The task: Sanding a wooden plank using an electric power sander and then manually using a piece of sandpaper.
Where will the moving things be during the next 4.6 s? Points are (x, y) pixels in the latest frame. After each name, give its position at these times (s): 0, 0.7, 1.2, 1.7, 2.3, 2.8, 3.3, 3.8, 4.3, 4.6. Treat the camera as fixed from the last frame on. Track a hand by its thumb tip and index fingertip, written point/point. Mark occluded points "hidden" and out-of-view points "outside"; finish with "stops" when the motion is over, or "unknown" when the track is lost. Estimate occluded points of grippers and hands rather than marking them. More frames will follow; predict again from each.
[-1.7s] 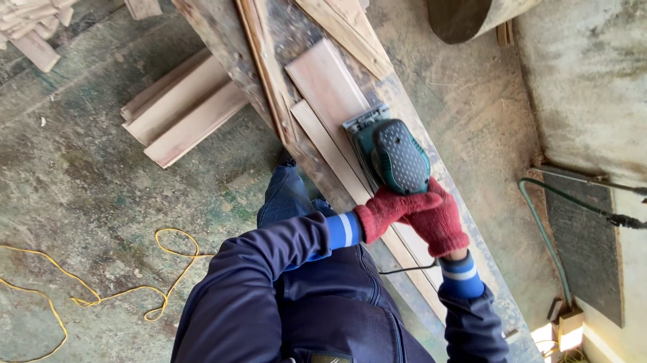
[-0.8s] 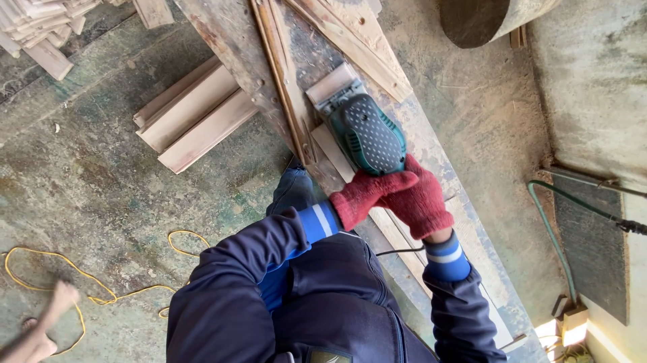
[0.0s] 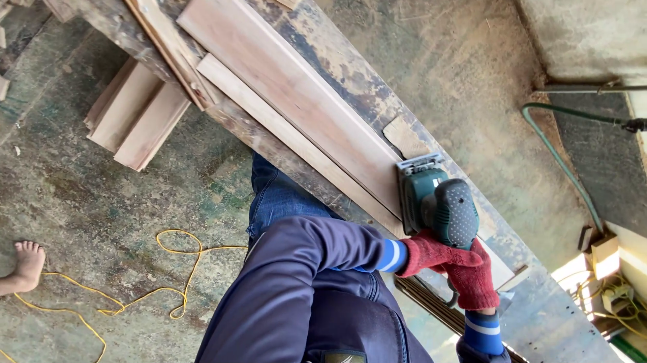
teal electric sander: (441, 207) (339, 138) (172, 1) (267, 78) (444, 230) (461, 241) (400, 194) (479, 260) (522, 292) (496, 270)
left hand: (456, 241)/(454, 224) (384, 191)/(394, 177) (223, 47)/(247, 34) (312, 122)/(319, 104) (479, 278)/(473, 258) (490, 293)/(480, 273) (428, 237)/(428, 225) (508, 300)/(505, 288) (561, 342)/(546, 320) (539, 322)/(527, 298)
right hand: (439, 251)/(450, 235) (347, 195)/(365, 154) (205, 97)/(217, 43) (282, 159)/(300, 109) (444, 279)/(457, 253) (465, 282)/(471, 273) (413, 247)/(430, 210) (483, 307)/(498, 276) (522, 332)/(535, 305) (500, 314)/(512, 286)

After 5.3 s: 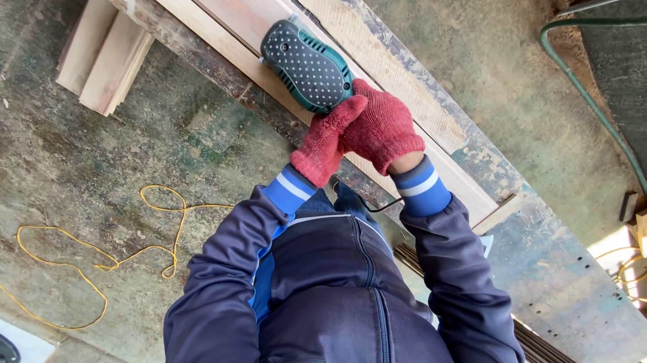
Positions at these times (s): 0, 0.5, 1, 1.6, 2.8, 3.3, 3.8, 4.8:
teal electric sander: (307, 69) (419, 167) (498, 224) (436, 165) (422, 166) (502, 220) (447, 173) outside
left hand: (360, 108)/(364, 94) (468, 212)/(465, 190) (540, 280)/(529, 251) (481, 215)/(474, 191) (470, 215)/(466, 191) (545, 275)/(530, 243) (490, 224)/(481, 202) outside
right hand: (334, 141)/(348, 101) (432, 225)/(448, 196) (496, 272)/(511, 249) (439, 221)/(460, 189) (436, 221)/(450, 191) (499, 267)/(517, 247) (453, 224)/(468, 198) outside

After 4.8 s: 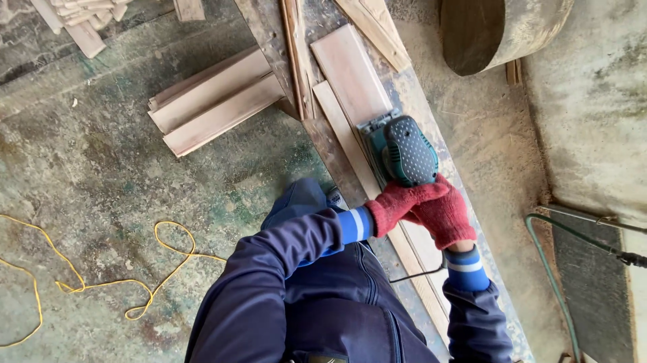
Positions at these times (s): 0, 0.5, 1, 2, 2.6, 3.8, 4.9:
teal electric sander: (402, 149) (361, 80) (376, 118) (395, 144) (356, 65) (442, 264) (427, 287)
left hand: (441, 190)/(442, 187) (382, 68)/(384, 70) (382, 94)/(388, 100) (412, 144)/(414, 156) (368, 50)/(377, 63) (490, 346)/(478, 330) outside
right hand: (404, 197)/(418, 181) (339, 104)/(357, 68) (352, 120)/(371, 97) (382, 161)/(400, 149) (342, 85)/(353, 68) (457, 326)/(470, 321) outside

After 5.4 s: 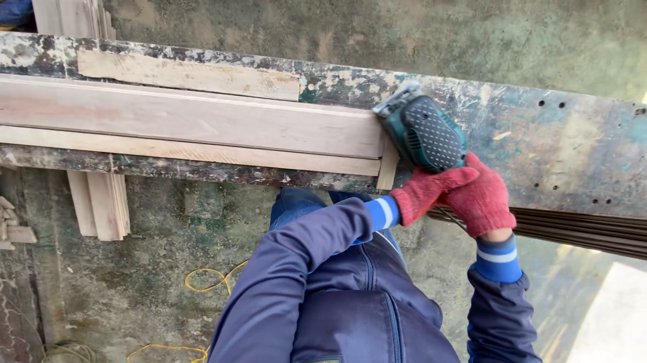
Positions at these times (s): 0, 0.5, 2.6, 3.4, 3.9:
teal electric sander: (425, 131) (503, 151) (356, 63) (356, 63) hidden
gray-blue sandpaper piece: hidden hidden (410, 200) (294, 239) (146, 203)
left hand: (469, 173)/(467, 160) (519, 216)/(519, 208) unknown
right hand: (437, 181)/(452, 160) (503, 196)/(507, 188) (400, 200)/(403, 201) (310, 273)/(313, 261) (163, 198)/(170, 184)

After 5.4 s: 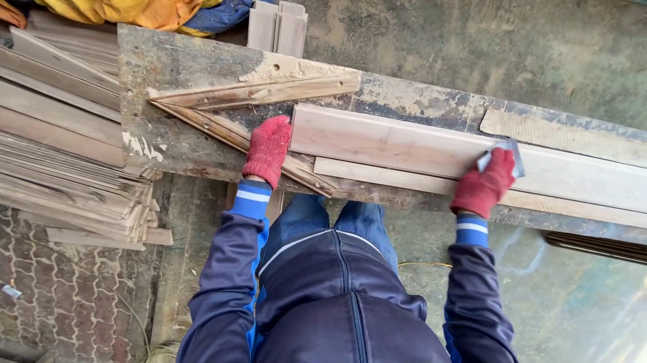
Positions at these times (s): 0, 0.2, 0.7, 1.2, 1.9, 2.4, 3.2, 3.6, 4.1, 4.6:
wide pale wooden plank: (470, 156) (476, 159) (477, 162) (461, 164) (508, 183) (474, 201) (469, 184) (479, 189) (476, 182) (474, 185)
gray-blue sandpaper piece: (502, 157) (357, 147) (360, 154) (348, 145) (480, 167) (350, 190) (328, 166) (306, 163) (314, 166) (298, 168)
left hand: (289, 127)/(287, 119) (293, 120)/(287, 118) (296, 116)/(287, 121) (283, 116)/(284, 118) (272, 110)/(322, 118) (242, 132)/(306, 138) (247, 106)/(313, 102) (245, 107)/(315, 98) stops
right hand: (453, 155)/(470, 142) (382, 173)/(389, 140) (375, 186)/(371, 154) (373, 171)/(365, 140) (426, 177)/(442, 157) (350, 240)/(319, 209) (332, 209)/(303, 184) (321, 204)/(291, 182) (317, 206)/(289, 187) (309, 206)/(285, 188)

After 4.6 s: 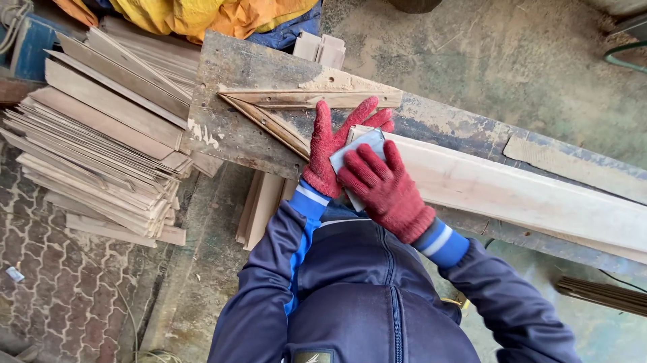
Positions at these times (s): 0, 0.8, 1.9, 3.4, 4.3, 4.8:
wide pale wooden plank: (505, 192) (512, 187) (526, 197) (516, 186) (524, 192) (516, 195)
gray-blue sandpaper piece: (356, 156) (365, 150) (477, 163) (415, 156) (370, 144) (389, 163)
left hand: (317, 104)/(375, 101) (318, 93)/(377, 86) (315, 107)/(375, 105) (316, 98)/(378, 89) (325, 100)/(380, 95) (321, 109)/(372, 102)
right hand: (360, 192)/(343, 172) (361, 189)/(349, 162) (419, 188)/(439, 157) (384, 192)/(390, 160) (361, 185)/(371, 152) (390, 201)/(386, 172)

